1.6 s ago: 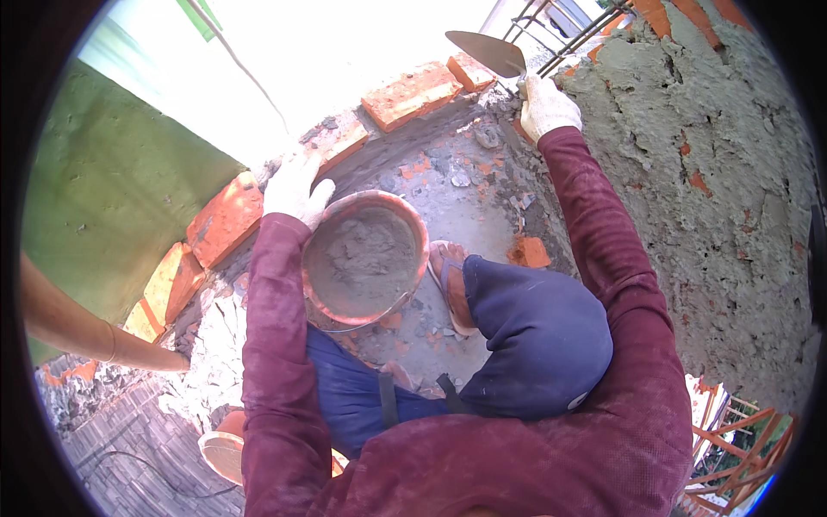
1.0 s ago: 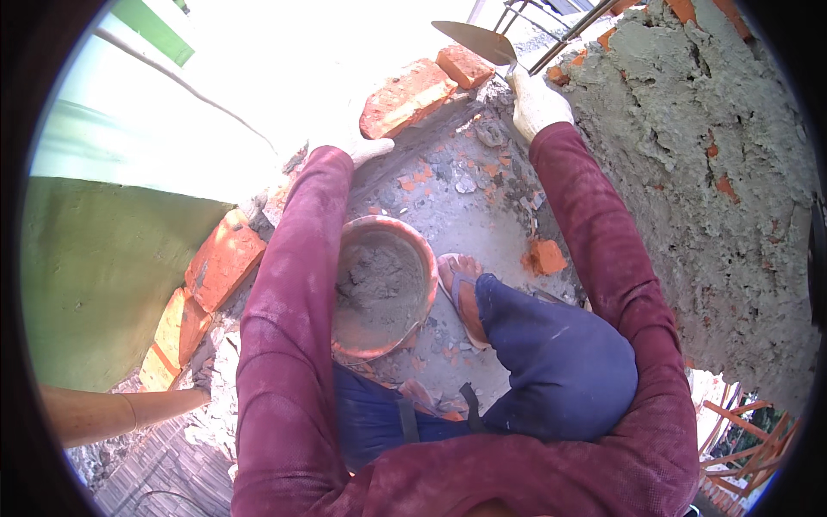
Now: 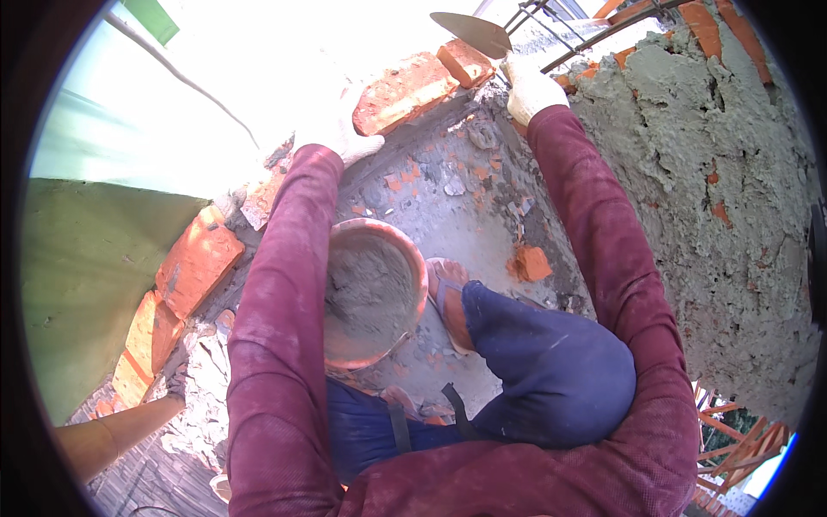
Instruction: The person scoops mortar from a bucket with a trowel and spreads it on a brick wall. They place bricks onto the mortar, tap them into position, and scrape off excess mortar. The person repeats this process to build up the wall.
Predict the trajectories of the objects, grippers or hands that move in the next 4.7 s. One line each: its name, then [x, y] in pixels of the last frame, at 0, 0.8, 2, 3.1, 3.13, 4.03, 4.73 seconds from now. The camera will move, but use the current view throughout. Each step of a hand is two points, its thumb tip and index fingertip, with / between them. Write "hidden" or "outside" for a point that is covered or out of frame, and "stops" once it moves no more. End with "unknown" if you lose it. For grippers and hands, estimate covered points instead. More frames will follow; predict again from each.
steel trowel with wooden handle: [481, 37] [488, 44] [491, 69] [413, 91] [411, 89] [370, 247] [396, 263]
orange mortar bucket: [360, 293] [360, 293] [360, 293] [360, 293] [360, 293] [369, 280] [378, 295]
left hand: [376, 138]/[359, 83] [381, 129]/[356, 84] [275, 294]/[256, 266] [281, 309]/[262, 279] [281, 308]/[261, 279] [321, 253]/[315, 249] [334, 264]/[335, 248]
right hand: [517, 83]/[509, 56] [522, 94]/[518, 72] [534, 65]/[529, 58] [436, 58]/[447, 44] [438, 58]/[447, 45] [437, 253]/[428, 242] [425, 269]/[439, 270]

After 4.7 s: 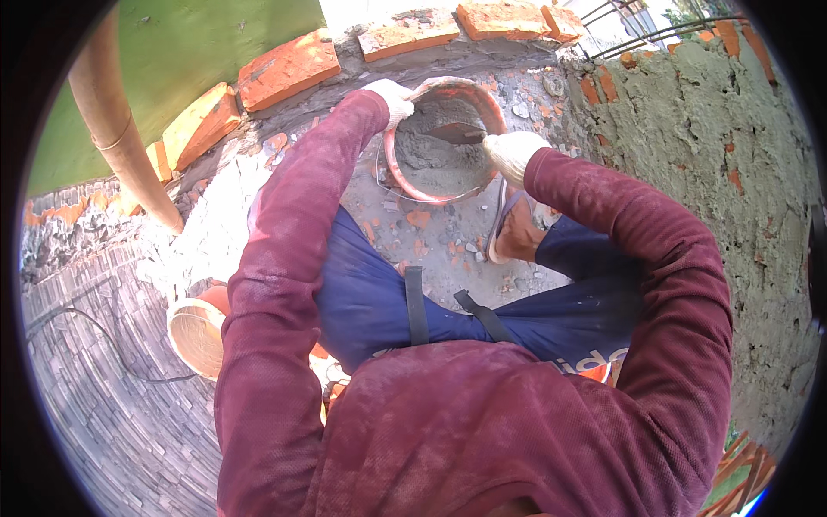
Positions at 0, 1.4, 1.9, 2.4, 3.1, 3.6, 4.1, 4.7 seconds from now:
steel trowel with wooden handle: [463, 133] [475, 147] [544, 40] [552, 23] [559, 46] [576, 39] [569, 46] outside
orange mortar bucket: [443, 141] [425, 129] stops
left hand: [411, 112]/[414, 106] [374, 97]/[370, 100] [338, 96]/[339, 95] [354, 87]/[348, 83] [393, 81]/[378, 68] [398, 85]/[384, 71] [403, 95]/[393, 81] [393, 105]/[381, 91]
right hand: [488, 142]/[494, 157] [551, 191]/[550, 179] [539, 72]/[535, 73] [562, 53]/[544, 57] [573, 73]/[576, 89] [595, 53]/[585, 68] [581, 62]/[580, 78] [611, 25]/[608, 20]

